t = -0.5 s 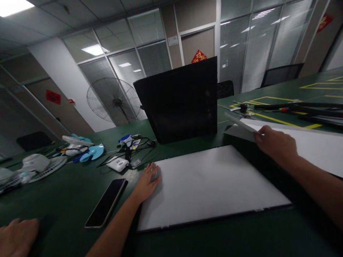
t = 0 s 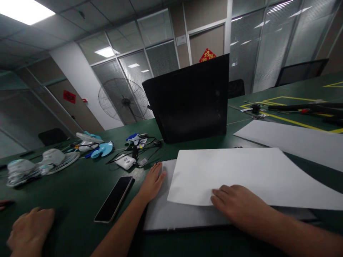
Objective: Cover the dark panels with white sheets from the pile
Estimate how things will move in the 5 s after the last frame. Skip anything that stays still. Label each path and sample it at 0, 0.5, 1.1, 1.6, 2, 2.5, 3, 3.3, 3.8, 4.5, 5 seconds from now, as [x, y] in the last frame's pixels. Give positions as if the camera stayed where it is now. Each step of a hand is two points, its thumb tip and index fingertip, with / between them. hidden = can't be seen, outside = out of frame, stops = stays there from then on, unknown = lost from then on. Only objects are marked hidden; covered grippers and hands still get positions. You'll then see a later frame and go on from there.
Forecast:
dark flat panel: [215, 193] [215, 193] [215, 193] [215, 193] [215, 193] [215, 193] [215, 193] [215, 193] [215, 193] [215, 193] [221, 187]
opaque white sheet: [241, 177] [218, 190] [218, 188] [218, 188] [218, 188] [218, 188] [218, 188] [218, 188] [218, 188] [218, 188] [220, 185]
matte translucent sheet: [295, 141] [295, 141] [295, 141] [330, 151] [335, 149] [304, 111] [233, 183] [230, 185] stops
right hand: [222, 205]/[213, 200] [234, 157]/[228, 152] [261, 149]/[265, 145] [260, 142]/[265, 138] [267, 139]/[273, 136] [262, 96]/[267, 97] [189, 230]/[179, 208] [186, 237]/[179, 211] [176, 238]/[175, 205] [176, 246]/[165, 204] [172, 238]/[174, 228]

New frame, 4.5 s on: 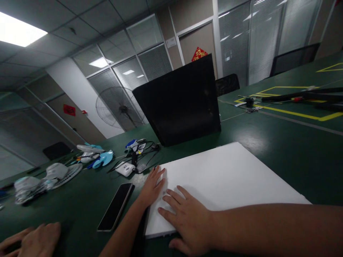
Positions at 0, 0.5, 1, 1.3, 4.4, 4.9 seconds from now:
dark flat panel: [217, 188] [217, 185] [218, 174] [216, 160] hidden [198, 181]
opaque white sheet: [217, 186] [217, 184] [217, 166] [215, 152] [257, 148] [257, 148]
matte translucent sheet: [217, 185] [217, 183] [216, 165] [214, 151] hidden hidden
left hand: [163, 179]/[164, 170] [164, 179]/[164, 170] [157, 181]/[160, 170] [156, 178]/[159, 170] [153, 171]/[154, 178] [150, 169]/[153, 169]
right hand: [169, 249]/[159, 209] [165, 241]/[168, 231] [165, 221]/[164, 209] [166, 190]/[159, 178] unknown

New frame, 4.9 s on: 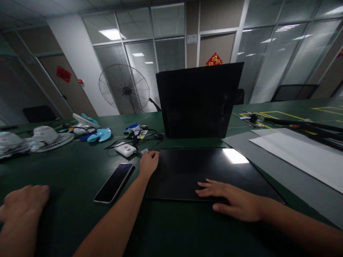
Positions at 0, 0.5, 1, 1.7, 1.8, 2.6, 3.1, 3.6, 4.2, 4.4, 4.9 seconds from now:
glossy translucent sheet: [284, 171] [284, 171] [220, 170] stops
matte translucent sheet: hidden hidden hidden hidden hidden [294, 162] [293, 161] [297, 162] [295, 162] [273, 167] [213, 173]
opaque white sheet: [305, 156] [305, 156] [305, 156] [305, 156] [305, 156] [307, 149] [304, 147] [313, 149] stops
left hand: [158, 154]/[160, 154] [164, 157]/[165, 152] [170, 162]/[165, 153] [168, 159]/[165, 154] stops
right hand: [217, 200]/[202, 187] [238, 152]/[243, 153] [188, 223]/[178, 193] [263, 148]/[267, 148] [266, 149]/[269, 151] [270, 145]/[273, 142] [282, 149]/[282, 148] [274, 153]/[281, 153] [268, 147]/[267, 140] [240, 159]/[234, 157] [217, 195]/[206, 190]

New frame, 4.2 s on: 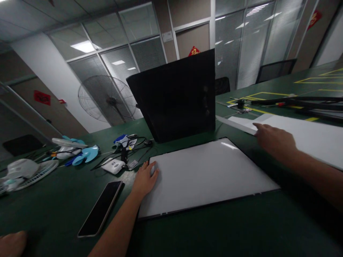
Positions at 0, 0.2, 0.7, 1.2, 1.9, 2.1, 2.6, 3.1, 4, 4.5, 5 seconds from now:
matte translucent sheet: [284, 145] [263, 155] [206, 173] [202, 174] [202, 176] [202, 176] [202, 176] [202, 176] hidden hidden hidden
opaque white sheet: [305, 138] [305, 138] [305, 138] [305, 138] [304, 135] [307, 137] [233, 154] [206, 168] [204, 174] stops
matte translucent sheet: hidden hidden hidden hidden hidden [291, 124] [291, 124] [291, 124] [291, 124] [300, 139] [238, 157]
right hand: [255, 134]/[253, 127] [229, 154]/[223, 151] [206, 203]/[195, 199] [236, 138]/[237, 135] [260, 135]/[266, 136] [257, 131]/[262, 135] [205, 191]/[200, 182] [229, 145]/[233, 139] [254, 135]/[264, 130] [245, 139]/[250, 139] [212, 203]/[194, 186]

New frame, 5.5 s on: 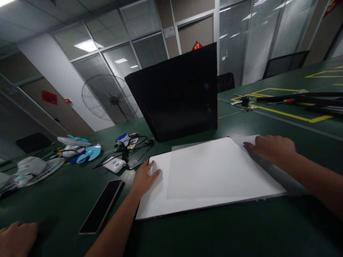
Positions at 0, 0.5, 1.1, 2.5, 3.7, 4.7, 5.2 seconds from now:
dark flat panel: [204, 178] [204, 178] [204, 178] [203, 171] [208, 158] hidden hidden
opaque white sheet: [204, 177] [204, 177] [204, 177] [203, 167] [208, 151] hidden hidden
matte translucent sheet: [228, 168] [206, 178] [205, 179] [201, 166] [202, 152] hidden hidden
left hand: [158, 169]/[153, 162] [159, 170]/[153, 162] [155, 171]/[154, 162] [150, 167]/[153, 162] [153, 171]/[159, 163] [153, 169]/[150, 158] [152, 167]/[149, 158]
right hand: [242, 142]/[254, 146] [226, 148]/[229, 142] [226, 153]/[224, 141] [223, 192]/[213, 189] [234, 156]/[223, 154] unknown

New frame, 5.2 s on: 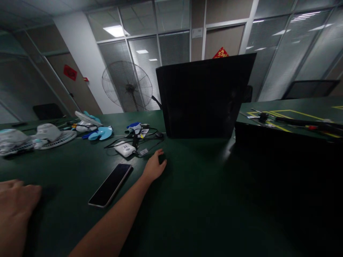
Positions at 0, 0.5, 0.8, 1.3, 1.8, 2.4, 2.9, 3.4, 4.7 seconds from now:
dark flat panel: hidden [228, 196] [217, 185] [218, 189] stops
glossy translucent sheet: hidden [308, 176] [308, 176] [308, 176] [322, 177] [268, 169] [245, 175] [224, 187] [203, 199]
left hand: [165, 160]/[163, 150] [163, 153]/[167, 153] [169, 162]/[171, 158] [170, 162]/[171, 157] [170, 162]/[171, 158] [169, 157]/[170, 157] [172, 163]/[169, 154] [171, 164]/[170, 155] [171, 157]/[170, 153]

